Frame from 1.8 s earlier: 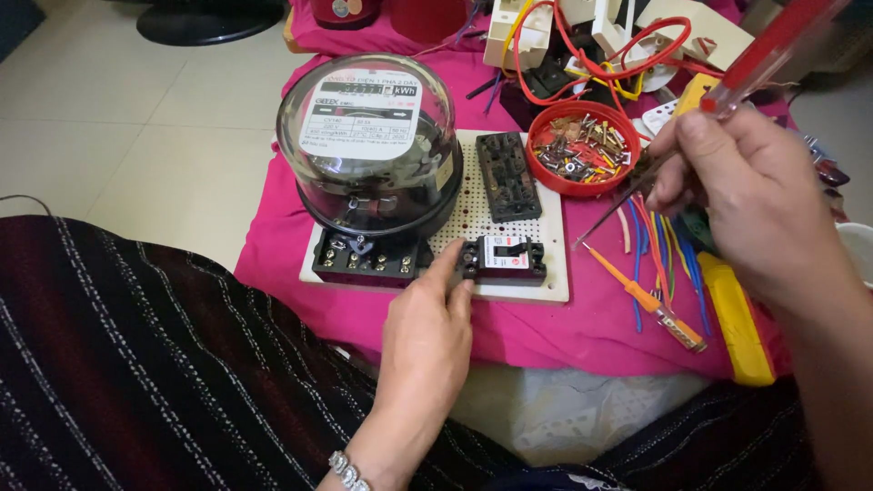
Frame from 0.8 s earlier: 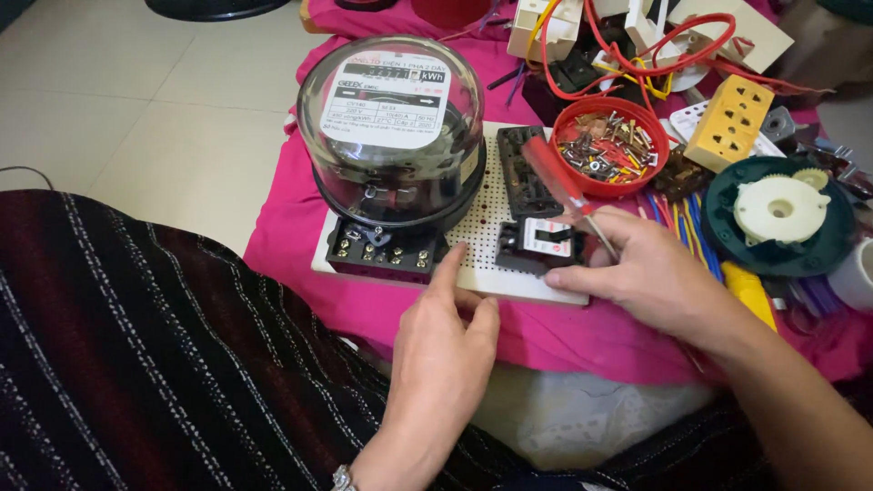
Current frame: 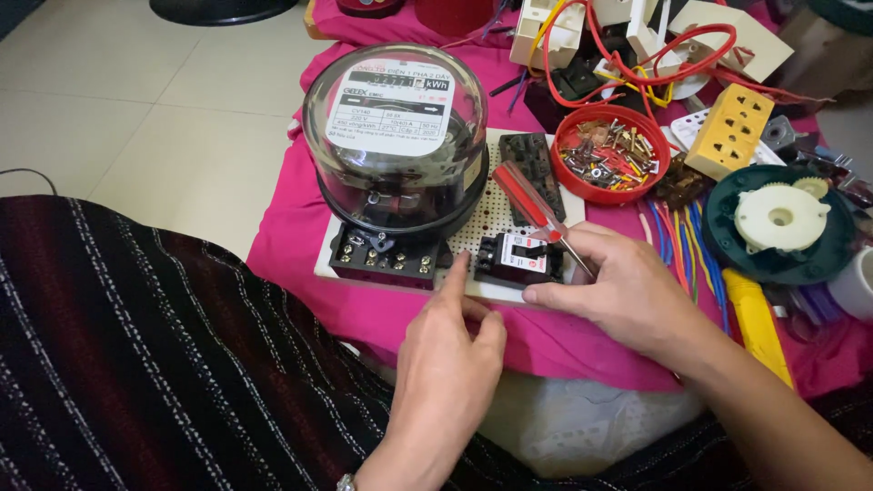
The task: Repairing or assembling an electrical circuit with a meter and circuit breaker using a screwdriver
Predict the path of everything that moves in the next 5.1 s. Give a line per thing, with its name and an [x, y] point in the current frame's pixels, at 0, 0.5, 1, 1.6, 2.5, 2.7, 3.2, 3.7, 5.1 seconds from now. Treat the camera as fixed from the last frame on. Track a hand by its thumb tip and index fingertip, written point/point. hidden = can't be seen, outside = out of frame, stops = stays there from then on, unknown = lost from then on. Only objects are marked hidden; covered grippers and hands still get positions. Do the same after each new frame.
red-handled screwdriver: [555, 233] [550, 233] [555, 237] [584, 217] [661, 153] [652, 154] [602, 166] [606, 168] [592, 193]
black circuit breaker with white label: [521, 258] [520, 260] [522, 260] [521, 257] [521, 257] [521, 255] [523, 253] [508, 242] [535, 246]
left hand: [489, 323]/[459, 264] [491, 329]/[466, 266] [497, 334]/[463, 265] [497, 326]/[463, 262] [487, 286]/[479, 231] [487, 286]/[481, 235] [492, 286]/[487, 236] [482, 278]/[465, 240] [498, 280]/[491, 230]
right hand: [538, 298]/[535, 259] [535, 301]/[545, 261] [545, 303]/[534, 254] [571, 274]/[553, 225] [663, 146]/[617, 179] [648, 151]/[609, 181] [599, 179]/[571, 192] [602, 178]/[573, 192] [591, 205]/[566, 215]

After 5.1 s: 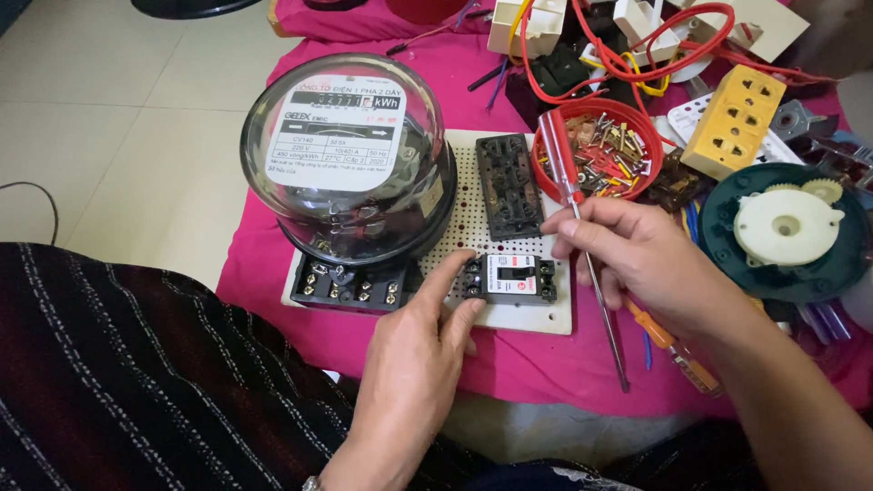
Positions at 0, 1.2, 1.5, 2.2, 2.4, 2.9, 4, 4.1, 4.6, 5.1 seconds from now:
red-handled screwdriver: [576, 210] [561, 234] [560, 232] [571, 223] [564, 227] stops
left hand: [470, 314]/[466, 256] [475, 317]/[466, 259] [472, 315]/[464, 261] [474, 315]/[462, 262] [471, 315]/[461, 263] [470, 317]/[459, 262] [481, 321]/[465, 253] [482, 317]/[473, 254] [482, 326]/[466, 264] [492, 309]/[476, 257]
right hand: [573, 225]/[549, 232] [558, 272]/[542, 258] [557, 268]/[539, 256] [569, 239]/[552, 244] [562, 259]/[543, 250] [559, 263]/[541, 252] [557, 264]/[539, 255] [558, 265]/[540, 254] [566, 262]/[547, 251] [565, 262]/[545, 251]

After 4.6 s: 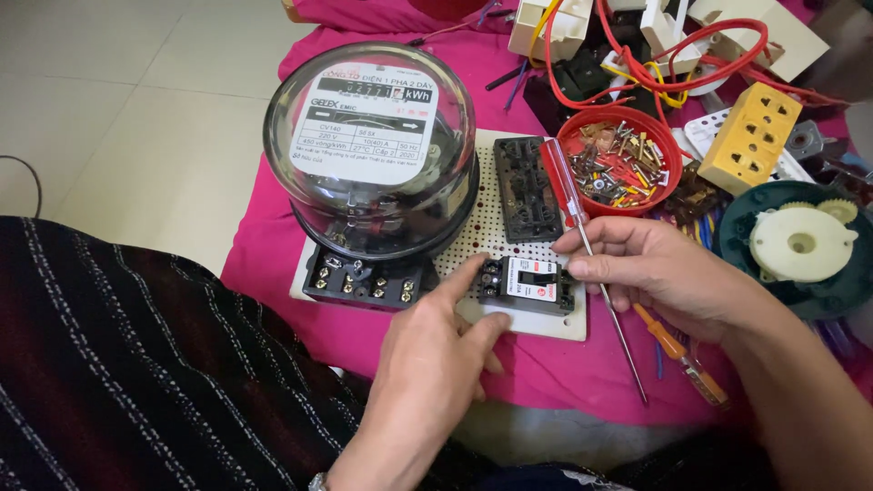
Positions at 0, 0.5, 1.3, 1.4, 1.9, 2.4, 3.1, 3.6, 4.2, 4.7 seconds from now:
red-handled screwdriver: [582, 232] [581, 230] [653, 105] [645, 109] [621, 116] [593, 142] [544, 153] [537, 161] [522, 187] [511, 175]
black circuit breaker with white label: [529, 281] [528, 281] [532, 283] [532, 283] [533, 284] [533, 284] [533, 284] [538, 286] [540, 287] [541, 301]
left hand: [497, 328]/[480, 264] [508, 310]/[490, 256] [494, 319]/[492, 259] [493, 320]/[491, 259] [494, 322]/[496, 262] [494, 323]/[494, 261] [502, 328]/[460, 259] [509, 269]/[508, 242] [502, 274]/[507, 260] [500, 277]/[505, 262]
right hand: [581, 266]/[560, 254] [580, 266]/[557, 254] [622, 141]/[598, 121] [613, 147]/[594, 130] [588, 156]/[566, 146] [561, 186]/[553, 165] [511, 196]/[531, 182] [506, 206]/[524, 188] [521, 207]/[465, 164] [483, 192]/[464, 131]

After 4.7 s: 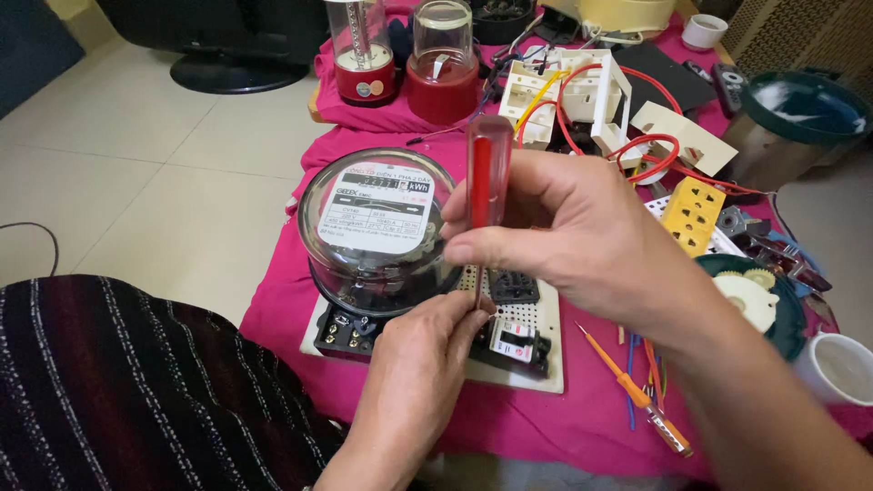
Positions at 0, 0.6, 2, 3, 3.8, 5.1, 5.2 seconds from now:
right hand: [463, 256]/[451, 217] [475, 261]/[473, 206] [468, 278]/[440, 202] [420, 189]/[364, 134] [371, 178]/[322, 200] [388, 164]/[339, 204] [371, 158]/[334, 187]

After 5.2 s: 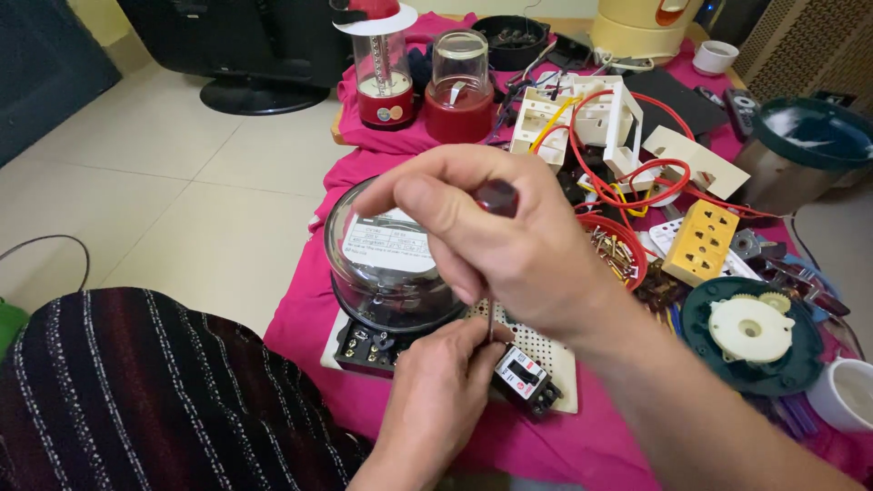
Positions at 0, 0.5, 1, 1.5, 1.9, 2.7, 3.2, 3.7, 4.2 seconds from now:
red-handled screwdriver: [494, 266] [498, 280] [493, 271] [499, 258] [541, 257] [720, 293] [715, 283] [706, 275] [692, 265]
black circuit breaker with white label: [522, 376] [521, 377] [522, 375] [518, 381] [516, 376] [519, 377] [522, 376] [525, 358] [525, 355]
left hand: [495, 356]/[502, 342] [496, 356]/[504, 345] [494, 358]/[505, 345] [494, 358]/[501, 342] [489, 351]/[490, 329] [459, 372]/[473, 340] [505, 407]/[513, 345] [515, 393]/[509, 334] [516, 389]/[510, 334]
right hand: [408, 194]/[372, 219] [426, 209]/[385, 224] [409, 223]/[398, 243] [435, 175]/[406, 212] [526, 101]/[484, 157] [754, 173]/[706, 200] [659, 273]/[647, 262] [664, 283]/[650, 273] [649, 288]/[638, 277]

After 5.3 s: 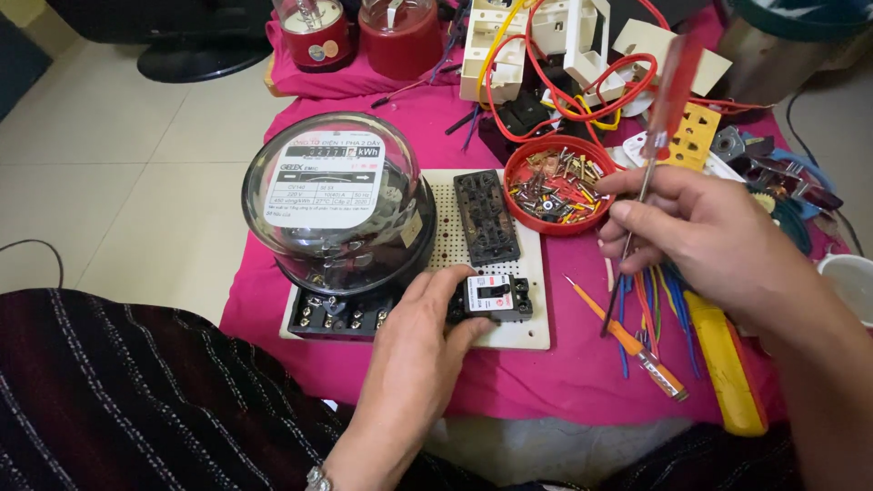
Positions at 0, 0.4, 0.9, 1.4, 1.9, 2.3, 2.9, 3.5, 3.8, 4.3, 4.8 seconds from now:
red-handled screwdriver: [651, 166] [630, 175] [621, 175] [677, 119] [529, 158] [484, 198] [411, 199] [334, 197] [353, 200] [372, 202] [366, 224]
black circuit breaker with white label: [490, 296] [490, 298] [491, 301] [489, 298] [492, 306] [490, 306] [482, 308] [484, 300] [476, 304] [468, 301] [476, 286]
left hand: [481, 329]/[471, 275] [475, 332]/[470, 277] [477, 333]/[472, 277] [456, 347]/[428, 277] [451, 341]/[443, 311] [454, 344]/[442, 307] [448, 298]/[451, 281] [450, 298]/[448, 286] [448, 295]/[444, 279] [452, 299]/[441, 296] [460, 300]/[442, 306]
right hand: [626, 209]/[599, 194] [610, 221]/[585, 204] [604, 210]/[579, 211] [656, 127]/[619, 129] [499, 187]/[476, 186] [464, 226]/[436, 228] [363, 141]/[357, 16] outside/[349, 171] [358, 18]/[346, 109] [337, 68]/[334, 92] [323, 119]/[312, 126]

